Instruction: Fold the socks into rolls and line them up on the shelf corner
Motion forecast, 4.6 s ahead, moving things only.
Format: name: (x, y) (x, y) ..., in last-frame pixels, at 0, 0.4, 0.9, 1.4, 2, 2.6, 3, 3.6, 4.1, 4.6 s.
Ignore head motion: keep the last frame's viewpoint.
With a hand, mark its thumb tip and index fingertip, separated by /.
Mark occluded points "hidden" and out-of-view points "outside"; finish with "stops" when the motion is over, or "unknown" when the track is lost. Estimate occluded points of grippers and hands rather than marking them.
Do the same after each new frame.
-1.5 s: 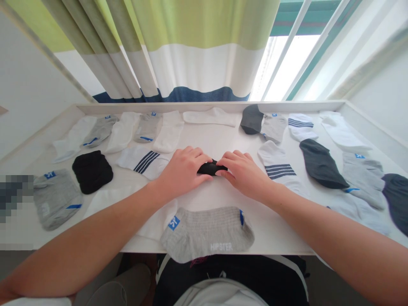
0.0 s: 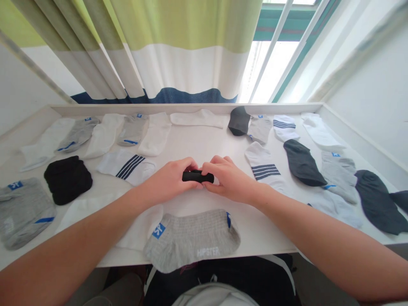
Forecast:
rolled black socks: (198, 176) (197, 171) (211, 161) (362, 79) outside (389, 165) (396, 169) (395, 171) stops
left hand: (202, 185)/(198, 177) (196, 173)/(197, 166) (206, 150)/(207, 149) (372, 62)/(339, 62) (405, 149)/outside (353, 174)/(346, 175) (381, 166)/(388, 166) (380, 166)/(390, 166) (373, 163)/(382, 167) (381, 162)/(395, 171)
right hand: (205, 185)/(204, 182) (205, 176)/(209, 174) (227, 170)/(229, 165) (395, 86)/(376, 91) outside (394, 172)/(395, 176) (394, 173)/(389, 178) (407, 174)/(400, 174) (394, 174)/(392, 174) (406, 175)/(395, 173)

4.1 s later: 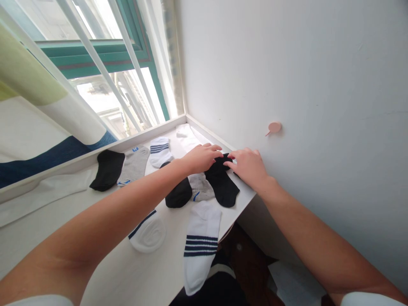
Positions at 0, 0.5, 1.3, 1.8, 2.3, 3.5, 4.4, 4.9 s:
white sock with dark stripes: (201, 244) (201, 244) (201, 244) (201, 244) (201, 244) (202, 248) (44, 299) (26, 272)
left hand: (213, 160)/(222, 159) (216, 158)/(227, 159) (215, 156)/(227, 158) (213, 156)/(225, 155) (215, 158)/(224, 156) (206, 219)/(208, 211) (27, 251)/(33, 252) (37, 234)/(38, 231)
right hand: (226, 162)/(228, 160) (231, 159)/(229, 159) (232, 158)/(229, 162) (230, 158)/(230, 159) (227, 163)/(227, 160) (215, 290)/(205, 277) outside outside

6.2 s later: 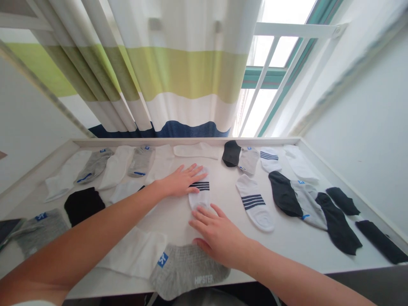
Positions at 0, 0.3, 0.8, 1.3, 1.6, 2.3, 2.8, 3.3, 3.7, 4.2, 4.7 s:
white sock with dark stripes: (200, 188) (201, 187) (207, 206) stops
white sock with dark stripes: (270, 158) (270, 158) (270, 158) (270, 158) (271, 157) (259, 147) (199, 190) (190, 193) (188, 190) (197, 174) (190, 193)
left hand: (199, 190)/(208, 175) (198, 192)/(207, 176) (217, 162)/(213, 162) (264, 144)/(264, 144) (270, 150)/(268, 147) (249, 144)/(250, 128) (195, 204)/(187, 216) (178, 208)/(166, 229) (168, 190)/(158, 205) (196, 179)/(192, 175) (189, 155)/(183, 168)
right hand: (194, 242)/(189, 228) (193, 245)/(190, 231) (237, 205)/(232, 203) (284, 166)/(288, 171) (279, 167)/(284, 169) (283, 150)/(290, 148) (208, 166)/(212, 158) (197, 170)/(204, 161) (207, 170)/(203, 171) (202, 166)/(194, 161) (201, 172)/(203, 172)

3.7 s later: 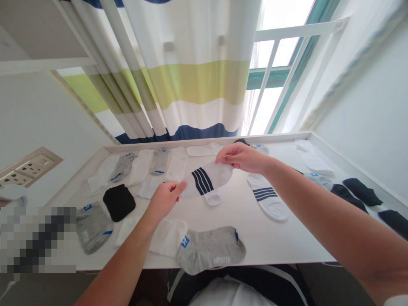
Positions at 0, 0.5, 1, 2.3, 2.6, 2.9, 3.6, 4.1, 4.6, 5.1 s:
white sock with dark stripes: (203, 180) (211, 164) (206, 178) (212, 180) stops
left hand: (186, 182)/(178, 196) (210, 170)/(207, 165) (204, 147)/(200, 159) (210, 162)/(207, 165) (209, 162)/(207, 164) (208, 163)/(207, 164) (205, 165)/(200, 173) (203, 174)/(200, 178) (209, 199)/(211, 190) (211, 198)/(212, 199)
right hand: (219, 161)/(216, 162) (215, 156)/(208, 153) (215, 160)/(217, 162) (218, 169)/(222, 174) (221, 168)/(222, 173) (221, 169)/(222, 172) (220, 170)/(217, 171) (220, 172)/(219, 174) (220, 173)/(217, 176) (219, 175)/(216, 176)

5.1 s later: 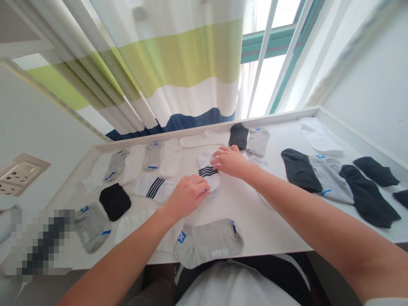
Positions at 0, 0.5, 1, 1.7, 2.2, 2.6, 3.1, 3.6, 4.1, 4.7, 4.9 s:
left hand: (206, 191)/(207, 193) (207, 194)/(209, 193) (204, 196)/(211, 197) (199, 171)/(196, 176) (197, 170)/(194, 174) (201, 173)/(204, 172) (205, 193)/(206, 189) (206, 198)/(208, 195) (209, 195)/(208, 196) stops
right hand: (214, 166)/(212, 167) (214, 172)/(211, 166) (214, 183)/(210, 164) (213, 188)/(209, 164) (213, 189)/(209, 163) (213, 188)/(210, 163) (211, 192)/(209, 163) (211, 193)/(209, 165) (214, 197)/(215, 195) (216, 190)/(215, 193) (215, 191)/(216, 195)

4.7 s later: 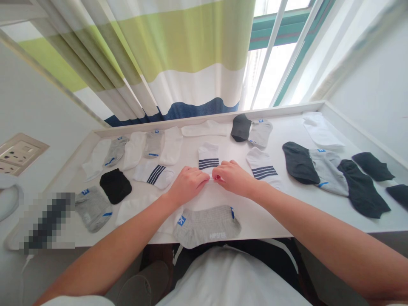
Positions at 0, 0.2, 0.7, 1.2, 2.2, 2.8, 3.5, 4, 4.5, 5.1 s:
left hand: (206, 180)/(207, 182) (207, 181)/(207, 183) (208, 183)/(205, 184) (207, 180)/(206, 183) (209, 182)/(207, 178) (208, 178)/(205, 181) (207, 176)/(206, 178) (206, 178)/(205, 176) stops

